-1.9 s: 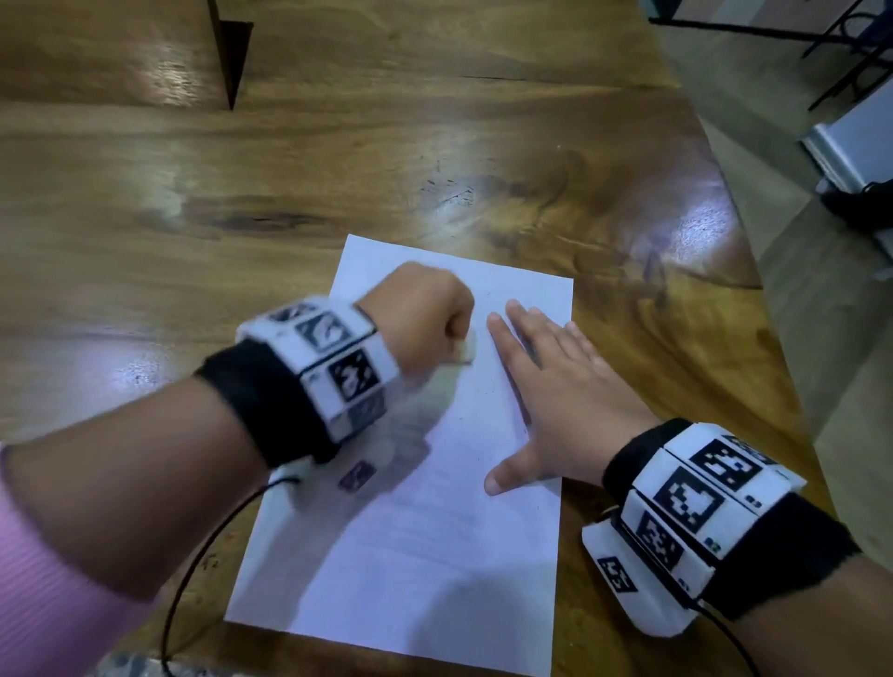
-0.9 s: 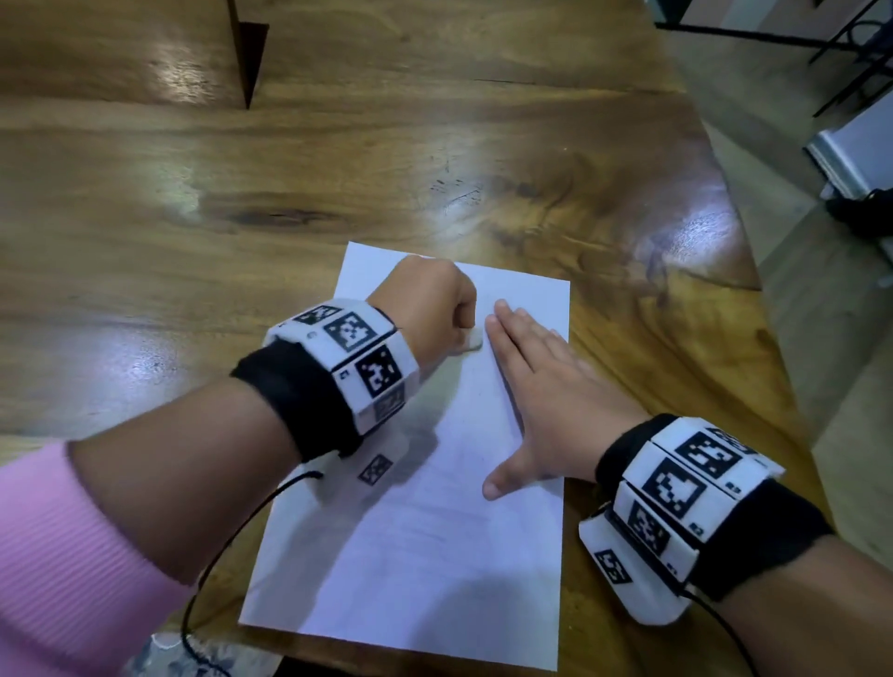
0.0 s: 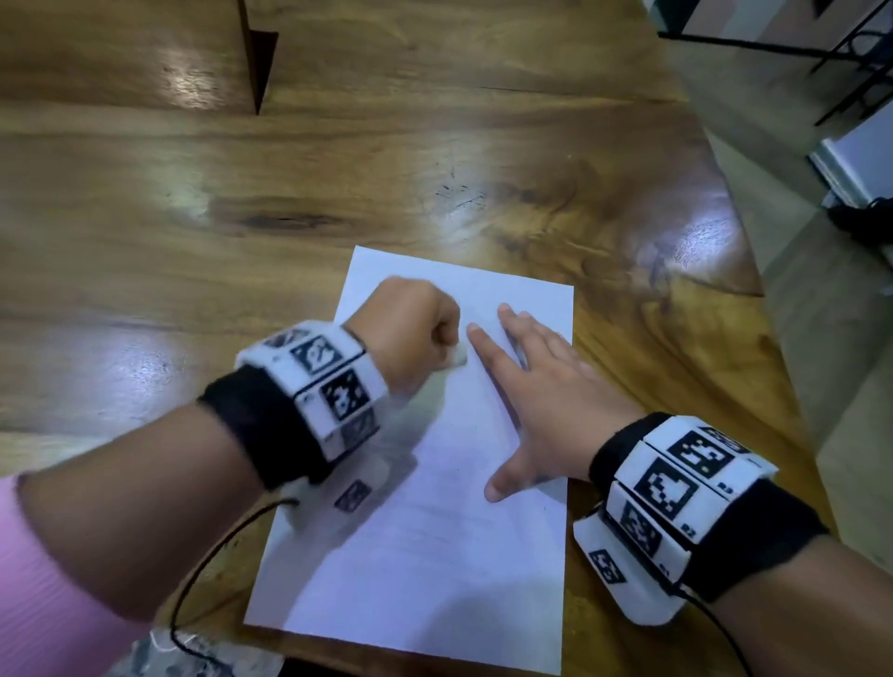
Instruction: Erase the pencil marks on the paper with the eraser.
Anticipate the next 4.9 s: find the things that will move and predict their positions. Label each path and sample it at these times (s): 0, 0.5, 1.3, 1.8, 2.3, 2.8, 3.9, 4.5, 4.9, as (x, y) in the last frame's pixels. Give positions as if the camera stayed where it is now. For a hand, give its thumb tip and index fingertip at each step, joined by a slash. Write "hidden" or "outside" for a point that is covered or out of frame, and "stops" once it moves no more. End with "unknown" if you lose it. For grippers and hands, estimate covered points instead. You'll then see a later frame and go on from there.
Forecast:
small white eraser: (455, 356) (437, 428) (422, 453) (435, 369) (448, 320) (421, 410) (428, 328) (415, 450) (417, 368)
left hand: (461, 342)/(453, 342) (438, 407)/(434, 414) (432, 438)/(426, 429) (438, 367)/(435, 358) (438, 309)/(447, 312) (425, 405)/(418, 402) (420, 311)/(427, 310) (413, 444)/(399, 447) (410, 363)/(410, 366)
right hand: (478, 496)/(469, 315) (478, 496)/(470, 313) (460, 484)/(462, 310) (447, 474)/(459, 302) (448, 474)/(461, 302) (449, 476)/(459, 301) (449, 474)/(459, 302) (450, 477)/(460, 304) (451, 480)/(450, 305)

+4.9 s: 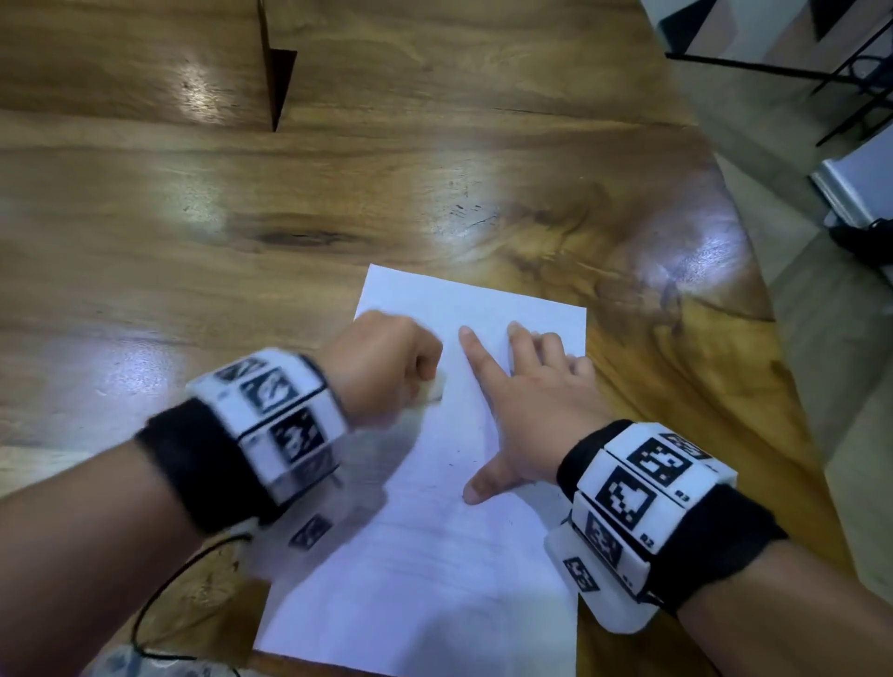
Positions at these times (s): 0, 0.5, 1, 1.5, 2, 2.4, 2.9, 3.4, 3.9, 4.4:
small white eraser: (431, 389) (415, 450) (407, 460) (410, 459) (409, 455) (410, 432) (403, 430) (401, 426) (403, 386) (405, 366)
left hand: (424, 384)/(425, 387) (400, 439)/(405, 442) (418, 466)/(394, 467) (398, 449)/(402, 456) (406, 440)/(403, 443) (413, 426)/(398, 432) (414, 429)/(402, 419) (399, 419)/(391, 424) (402, 383)/(401, 380) (398, 354)/(408, 356)
right hand: (463, 503)/(463, 325) (462, 501)/(464, 325) (462, 501)/(465, 325) (463, 500)/(463, 325) (463, 500)/(463, 325) (461, 501)/(464, 323) (423, 496)/(443, 323) stops

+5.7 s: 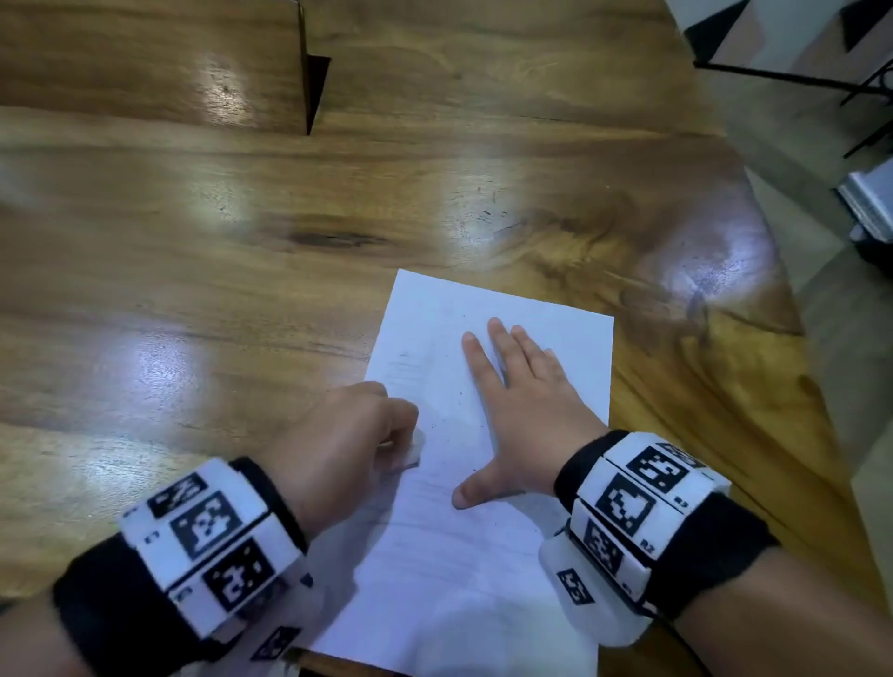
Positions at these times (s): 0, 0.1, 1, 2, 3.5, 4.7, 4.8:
small white eraser: (412, 451) (412, 451) (432, 328) (406, 336) (403, 386) (399, 441) (401, 436)
left hand: (407, 449)/(396, 462) (404, 446)/(396, 459) (433, 327)/(431, 320) (400, 328)/(404, 331) (410, 384)/(403, 381) (404, 435)/(392, 439) (404, 429)/(401, 426)
right hand: (447, 500)/(469, 326) (445, 495)/(466, 325) (431, 460)/(443, 313) (430, 461)/(433, 313) stops

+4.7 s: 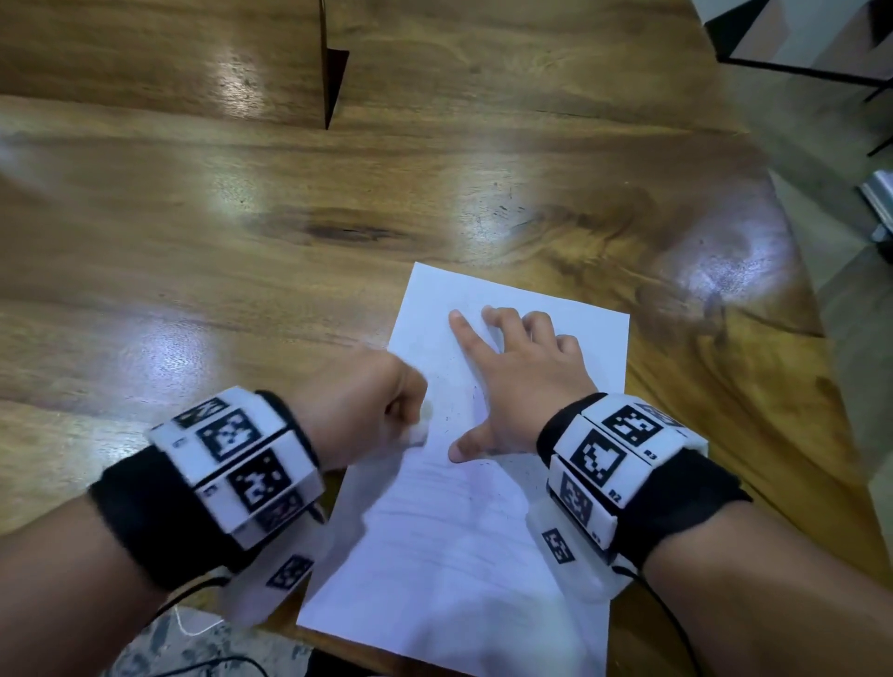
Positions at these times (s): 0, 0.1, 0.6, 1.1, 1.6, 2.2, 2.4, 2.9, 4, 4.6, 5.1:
small white eraser: (414, 433) (416, 429) (398, 442) (392, 401) (397, 454) (413, 438) (417, 422) (408, 451) (409, 434) (421, 366) (414, 370)
white sheet of paper: (491, 447) (491, 447) (491, 447) (491, 447) (491, 447) (491, 447) (491, 447) (491, 447) (498, 405) (500, 387) (500, 387)
left hand: (419, 427)/(408, 431) (419, 422)/(417, 419) (395, 434)/(393, 437) (398, 394)/(390, 397) (396, 450)/(385, 456) (421, 430)/(409, 424) (419, 417)/(406, 428) (419, 444)/(408, 440) (419, 432)/(411, 423) (424, 360)/(422, 351) (426, 364)/(414, 356)
right hand: (444, 454)/(452, 306) (446, 454)/(451, 306) (444, 452)/(442, 312) (442, 475)/(429, 338) (442, 474)/(429, 338) (442, 473)/(429, 337) (441, 474)/(428, 338) (481, 487)/(453, 347) (485, 436)/(463, 306) (453, 502)/(447, 354) (453, 502)/(437, 356)

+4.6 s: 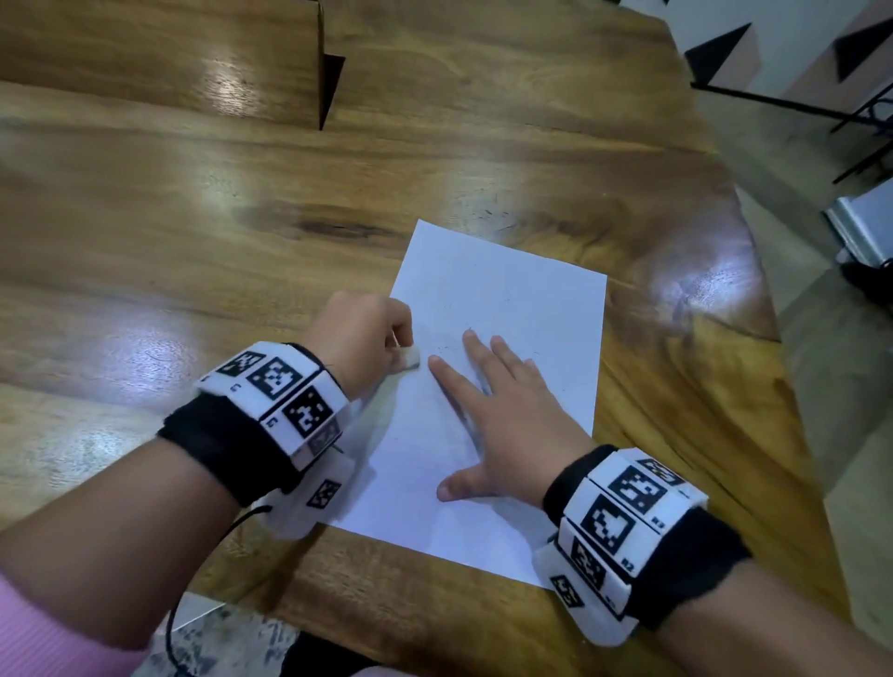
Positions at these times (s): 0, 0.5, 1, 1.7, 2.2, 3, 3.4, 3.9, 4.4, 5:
small white eraser: (406, 357) (399, 361) (384, 371) (373, 361) (384, 417) (391, 394) (395, 405) (400, 447) (353, 514) (382, 515)
left hand: (409, 352)/(407, 343) (411, 355)/(399, 348) (396, 370)/(380, 369) (386, 358)/(370, 359) (398, 411)/(379, 413) (408, 388)/(389, 388) (412, 404)/(395, 399) (416, 441)/(391, 444) (349, 514)/(330, 514) (374, 506)/(371, 515)
right hand: (432, 488)/(431, 347) (432, 488)/(421, 348) (432, 489)/(416, 351) (432, 487)/(416, 351) (432, 487)/(416, 348) (432, 489)/(418, 350) (432, 488)/(418, 351) (432, 491)/(417, 351) (434, 490)/(418, 349) (454, 485)/(459, 332)

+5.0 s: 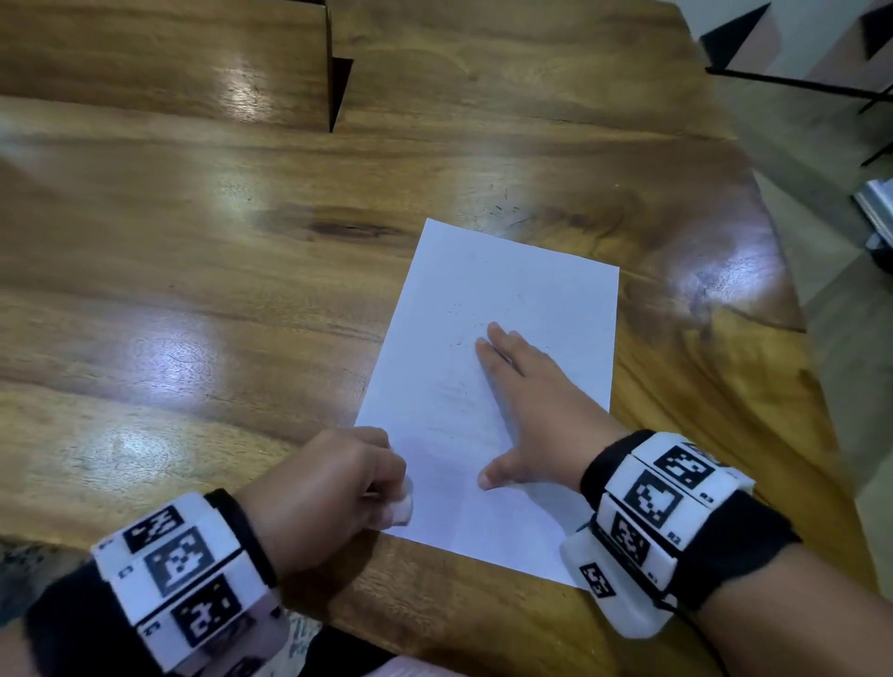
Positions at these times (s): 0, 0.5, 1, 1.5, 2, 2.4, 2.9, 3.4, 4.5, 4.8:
small white eraser: (398, 511) (428, 467) (441, 404) (433, 405) (436, 470) (456, 360) (464, 375) (470, 434) (464, 390) (462, 393)
left hand: (390, 502)/(386, 511) (436, 459)/(424, 455) (455, 401)/(439, 396) (448, 397)/(431, 392) (451, 468)/(422, 472) (462, 353)/(455, 342) (463, 365)/(462, 358) (468, 425)/(463, 426) (474, 385)/(463, 377) (460, 377)/(465, 379)
right hand: (468, 481)/(470, 329) (470, 481)/(477, 330) (471, 481)/(477, 330) (471, 481)/(477, 330) (471, 481)/(477, 330) (471, 479)/(477, 329) (471, 479)/(477, 329) (473, 480)/(482, 328) (473, 481)/(485, 326) (510, 477)/(477, 338)

